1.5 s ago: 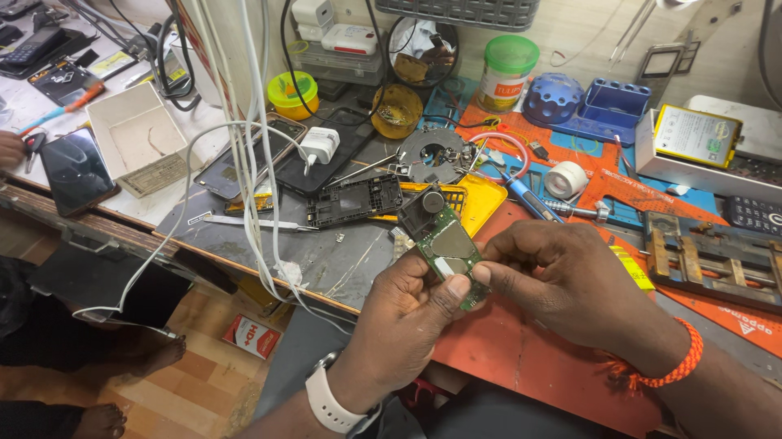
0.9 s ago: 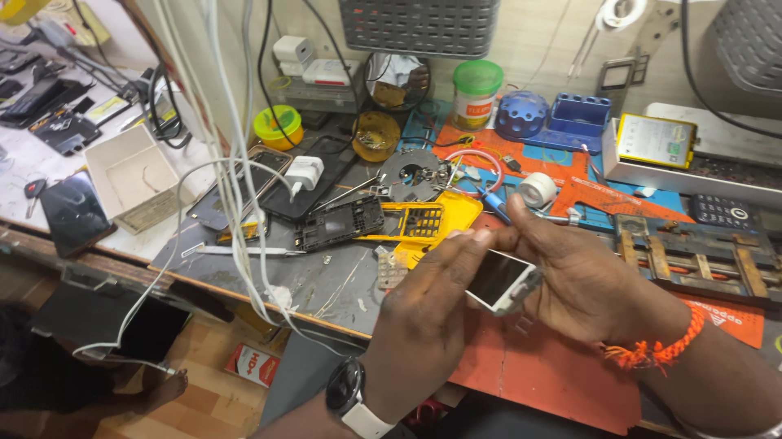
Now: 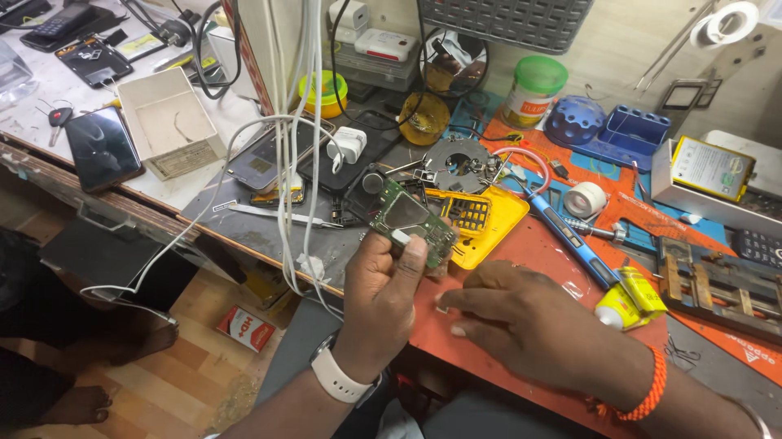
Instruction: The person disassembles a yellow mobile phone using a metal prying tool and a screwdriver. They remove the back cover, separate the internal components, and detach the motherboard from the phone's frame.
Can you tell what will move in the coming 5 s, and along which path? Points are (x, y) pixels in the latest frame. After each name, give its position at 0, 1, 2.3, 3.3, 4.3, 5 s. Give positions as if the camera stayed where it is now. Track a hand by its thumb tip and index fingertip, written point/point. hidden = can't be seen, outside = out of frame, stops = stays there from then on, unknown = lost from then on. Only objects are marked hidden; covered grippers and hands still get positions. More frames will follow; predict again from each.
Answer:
green phone motherboard with screen: (411, 222) (421, 231) (426, 233) (426, 235) (438, 243) (462, 246)
left hand: (417, 241)/(431, 228) (428, 251)/(438, 242) (437, 262)/(444, 255) (435, 264)/(440, 260) (417, 232)/(451, 252) (453, 266)/(444, 249)
right hand: (460, 332)/(447, 309) (508, 224)/(508, 209) (473, 284)/(464, 240) (476, 283)/(469, 241) (479, 280)/(467, 253) (525, 226)/(500, 215)

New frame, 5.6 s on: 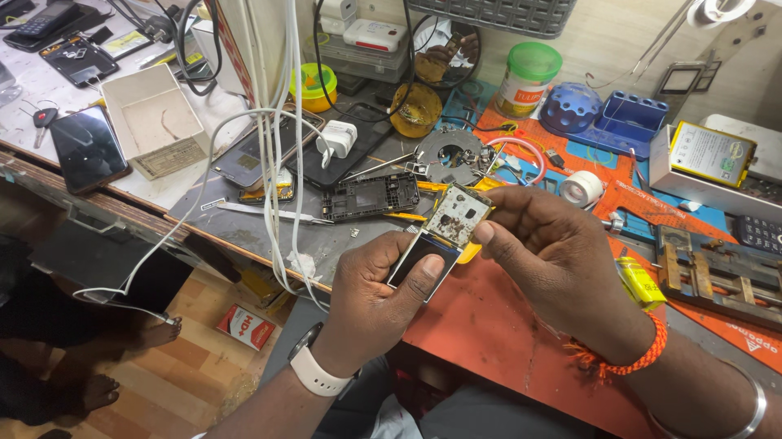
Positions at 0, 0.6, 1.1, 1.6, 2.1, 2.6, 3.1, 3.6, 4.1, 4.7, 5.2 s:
green phone motherboard with screen: (441, 239) (446, 241) (450, 245) (450, 244) (449, 246) (448, 262) (455, 270) (456, 275) (433, 257) (425, 253) (427, 246)
left hand: (438, 260)/(442, 257) (438, 269)/(445, 248) (445, 273)/(450, 250) (442, 272)/(448, 250) (441, 272)/(446, 251) (425, 267)/(445, 245) (418, 274)/(455, 256) (415, 280)/(461, 260) (411, 261)/(436, 238) (396, 267)/(423, 231) (402, 262)/(420, 220)
right hand: (486, 234)/(480, 205) (483, 233)/(493, 217) (485, 230)/(491, 211) (485, 232)/(494, 216) (485, 234)/(498, 216) (506, 218)/(497, 194) (469, 261)/(458, 251) (471, 269)/(461, 259) (483, 297)/(456, 264) (543, 198)/(530, 182) (701, 209)/(703, 192)

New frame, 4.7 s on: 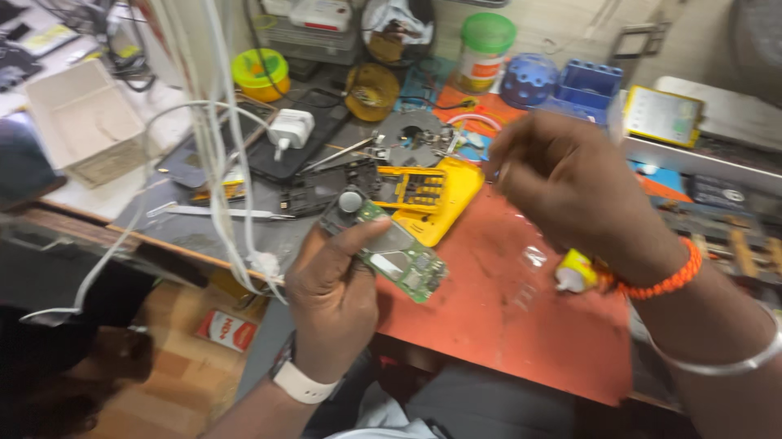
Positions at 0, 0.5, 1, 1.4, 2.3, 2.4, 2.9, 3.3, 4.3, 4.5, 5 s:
green phone motherboard with screen: (386, 246) (389, 239) (386, 227) (394, 224) (383, 224) (383, 224) (393, 229) (391, 229) (389, 231) (394, 234) (408, 244)
left hand: (359, 263)/(381, 224) (364, 258)/(378, 213) (380, 252)/(374, 202) (391, 252)/(380, 201) (387, 255)/(375, 209) (386, 256)/(376, 210) (390, 257)/(380, 211) (392, 259)/(382, 211) (390, 259)/(381, 214) (394, 263)/(383, 216) (402, 274)/(398, 231)
right hand: (502, 179)/(488, 164) (657, 178)/(658, 159) (568, 197)/(569, 177) (489, 285)/(468, 252) (483, 270)/(475, 209) (486, 261)/(484, 213) (486, 275)/(473, 238) (482, 288)/(462, 250) (494, 259)/(500, 240) (486, 271)/(481, 233) (484, 272)/(483, 250)

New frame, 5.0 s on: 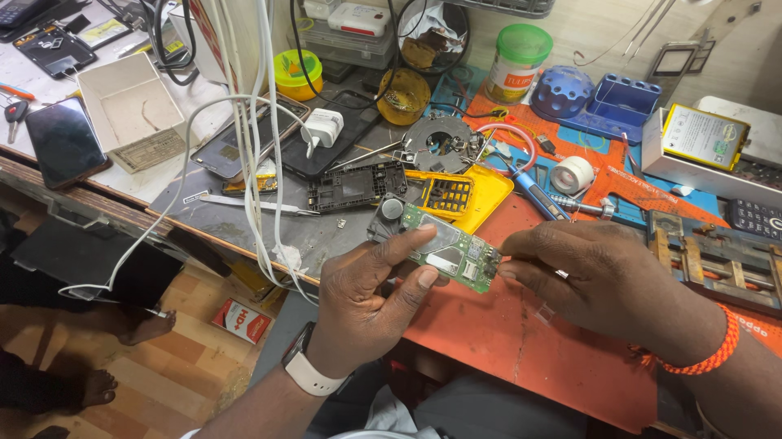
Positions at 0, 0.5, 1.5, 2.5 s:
green phone motherboard with screen: (437, 244) (441, 243) (463, 239) (487, 301)
left hand: (430, 273)/(429, 230) (429, 275)/(436, 242) (469, 256)/(474, 243) (493, 385)/(501, 329)
right hand: (511, 278)/(511, 256) (513, 281)/(515, 261) (562, 224)/(568, 208) (579, 201)/(581, 190)

